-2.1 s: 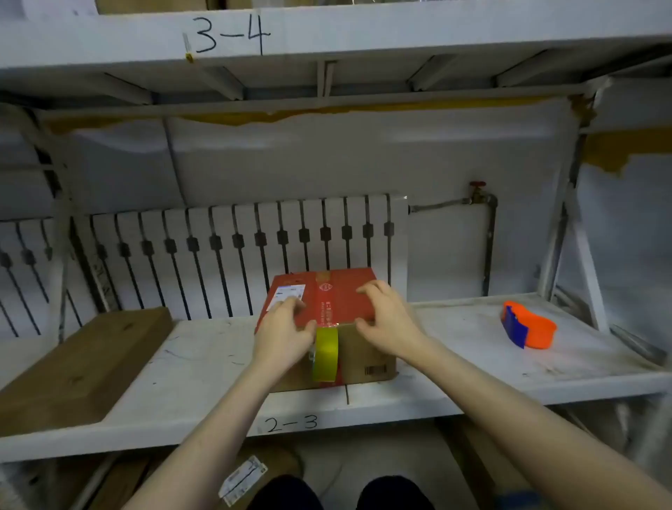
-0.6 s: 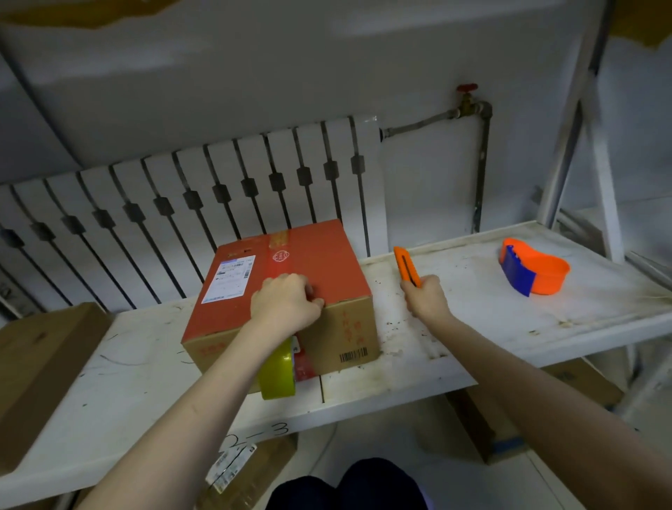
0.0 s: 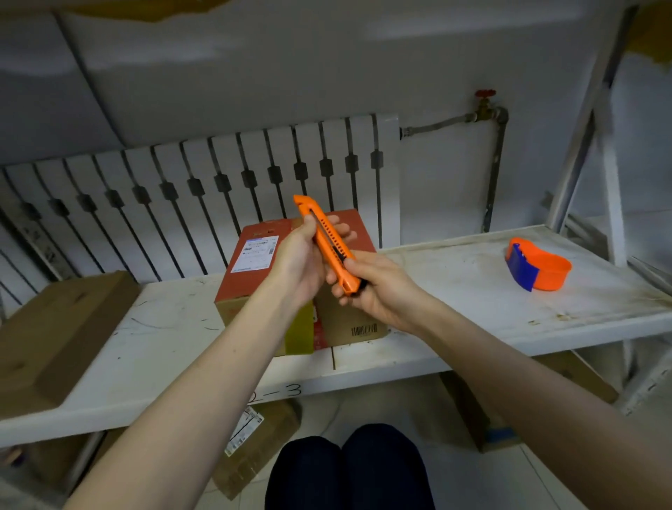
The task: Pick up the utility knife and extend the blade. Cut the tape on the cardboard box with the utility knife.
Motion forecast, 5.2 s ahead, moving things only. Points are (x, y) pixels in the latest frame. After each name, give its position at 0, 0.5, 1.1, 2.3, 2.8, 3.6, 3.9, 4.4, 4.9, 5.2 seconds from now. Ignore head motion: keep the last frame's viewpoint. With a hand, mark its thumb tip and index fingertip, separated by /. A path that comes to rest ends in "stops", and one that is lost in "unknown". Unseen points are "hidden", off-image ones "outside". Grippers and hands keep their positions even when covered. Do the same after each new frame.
orange utility knife: (330, 244) (322, 257) (318, 267) (328, 275) (342, 256) (332, 264) (331, 265) (333, 263) (324, 258) (342, 283)
yellow tape roll: (299, 328) (299, 328) (299, 328) (299, 328) (299, 325) (304, 336) (309, 360) stops
left hand: (308, 215)/(342, 219) (301, 232)/(329, 234) (299, 241)/(321, 241) (317, 244)/(337, 247) (301, 282)/(284, 294) (300, 300)/(306, 313) (309, 320)/(300, 334) (310, 325)/(309, 321) (303, 317)/(302, 324) (305, 318)/(303, 321)
right hand: (342, 259)/(326, 264) (331, 262)/(318, 275) (329, 266)/(326, 286) (325, 277)/(316, 292) (334, 270)/(348, 250) (305, 280)/(337, 262) (306, 281)/(337, 263) (314, 270)/(338, 260) (329, 269)/(329, 251) (339, 284)/(340, 279)

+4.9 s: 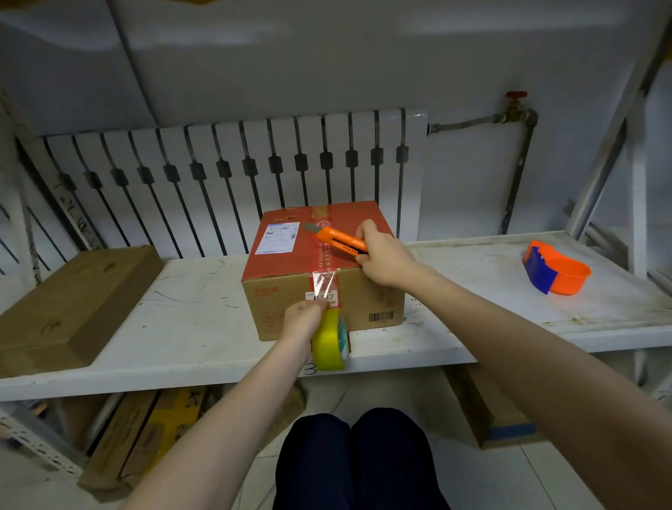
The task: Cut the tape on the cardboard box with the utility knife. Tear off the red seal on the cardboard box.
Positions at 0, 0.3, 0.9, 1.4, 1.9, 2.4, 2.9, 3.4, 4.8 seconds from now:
orange utility knife: (351, 244) (367, 269) (381, 276) (379, 273) (374, 244) stops
yellow tape roll: (331, 340) (330, 340) (332, 340) (327, 340) (314, 352) (308, 288) (289, 222) (278, 235) (267, 242)
left hand: (327, 298)/(326, 305) (329, 300)/(327, 302) (332, 301)/(326, 303) (334, 299)/(325, 303) (330, 308)/(321, 313) (334, 244)/(328, 248) (301, 222)/(302, 216) (290, 246)/(297, 218) (320, 275)/(318, 260)
right hand: (355, 255)/(356, 237) (365, 269)/(365, 265) (378, 278)/(369, 272) (370, 274)/(363, 266) (382, 248)/(380, 244) (371, 228)/(386, 220) (369, 231)/(365, 216) (355, 270)/(349, 265) (330, 262)/(348, 268)

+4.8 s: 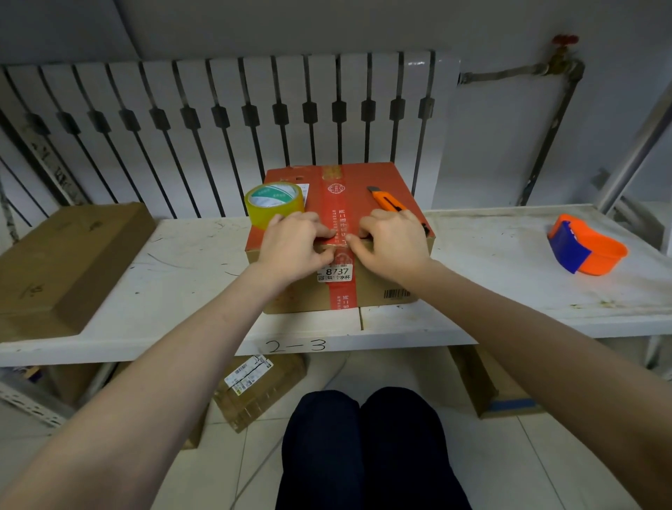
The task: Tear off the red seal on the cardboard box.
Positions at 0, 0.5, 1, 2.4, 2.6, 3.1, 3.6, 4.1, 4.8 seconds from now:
left hand: (335, 247)/(332, 229) (329, 257)/(331, 228) (336, 266)/(331, 236) (326, 263)/(329, 234) (336, 261)/(329, 237) (327, 247)/(333, 228) (320, 245)/(332, 228) (332, 265)/(330, 237) (320, 241)/(330, 228)
right hand: (348, 232)/(367, 240) (341, 261)/(364, 231) (341, 242)/(366, 234) (339, 263)/(363, 239) (346, 243)/(362, 236) (340, 256)/(363, 238) (325, 256)/(359, 228) (354, 275)/(367, 236) (330, 250)/(357, 232)

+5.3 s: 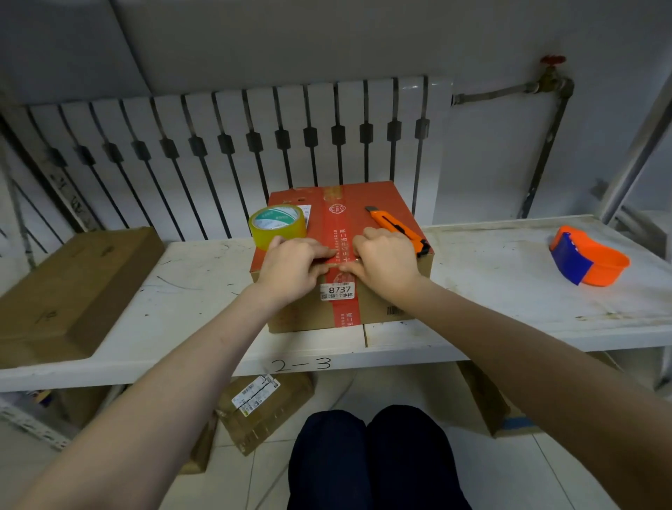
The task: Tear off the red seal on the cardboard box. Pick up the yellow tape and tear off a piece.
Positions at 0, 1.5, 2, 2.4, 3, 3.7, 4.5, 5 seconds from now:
yellow tape roll: (277, 227) (302, 224) (336, 223) (336, 227) (339, 254) (331, 225) (324, 215) (315, 221)
left hand: (327, 263)/(333, 245) (297, 226)/(296, 215) (330, 231)/(331, 221) (331, 233)/(332, 222) (349, 243)/(343, 235) (341, 236)/(332, 219) (328, 214)/(318, 194) (321, 181)/(316, 182)
right hand: (339, 266)/(361, 253) (363, 237)/(358, 225) (336, 231)/(353, 186) (344, 235)/(342, 214) (355, 216)/(354, 219) (368, 197)/(361, 200) (326, 170)/(326, 171) (334, 159)/(335, 161)

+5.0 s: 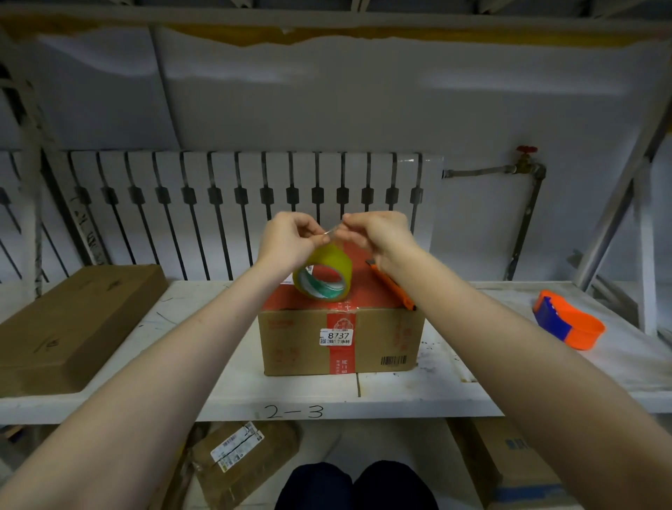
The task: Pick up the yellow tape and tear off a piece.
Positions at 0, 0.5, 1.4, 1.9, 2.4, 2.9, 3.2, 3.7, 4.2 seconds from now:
yellow tape roll: (322, 271) (337, 276) (330, 277) (332, 271) (333, 266) stops
left hand: (330, 237)/(326, 238) (344, 233)/(342, 237) (327, 240)/(327, 241) (326, 226)/(330, 222) (323, 225)/(326, 222) (326, 227)/(330, 223) (320, 220)/(330, 226) (331, 232)/(329, 226) (332, 231)/(330, 224)
right hand: (343, 220)/(343, 222) (363, 220)/(362, 225) (340, 232)/(338, 230) (346, 219)/(344, 217) (342, 223)/(340, 220) (348, 227)/(345, 227) (349, 232)/(345, 229) (350, 217)/(346, 230) (341, 236)/(344, 230)

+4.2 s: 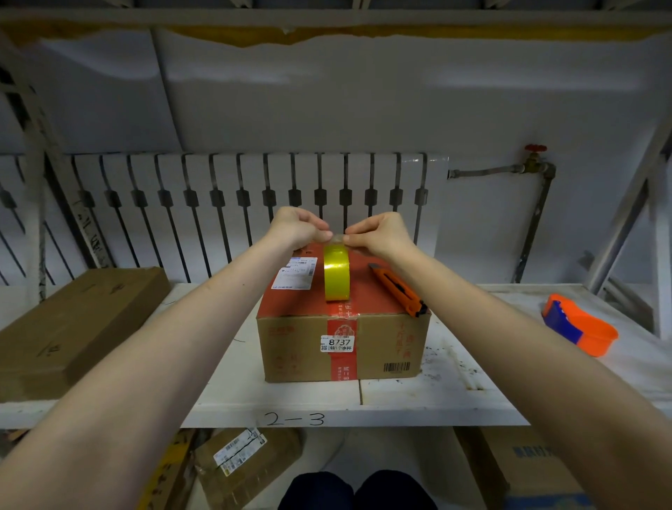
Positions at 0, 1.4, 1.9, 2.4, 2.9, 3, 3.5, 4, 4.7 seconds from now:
left hand: (333, 235)/(331, 228) (328, 232)/(325, 232) (325, 230)/(326, 230) (326, 230)/(326, 230) (329, 229)/(326, 228) (328, 229)/(326, 229) (328, 231)/(327, 230) (331, 229)/(330, 232) (342, 268)/(331, 261)
right hand: (342, 241)/(345, 234) (337, 236)/(339, 236) (339, 236)/(341, 237) (341, 233)/(339, 238) (342, 233)/(342, 235) (343, 231)/(342, 231) (329, 231)/(331, 232) (361, 229)/(357, 222) (350, 236)/(346, 236)

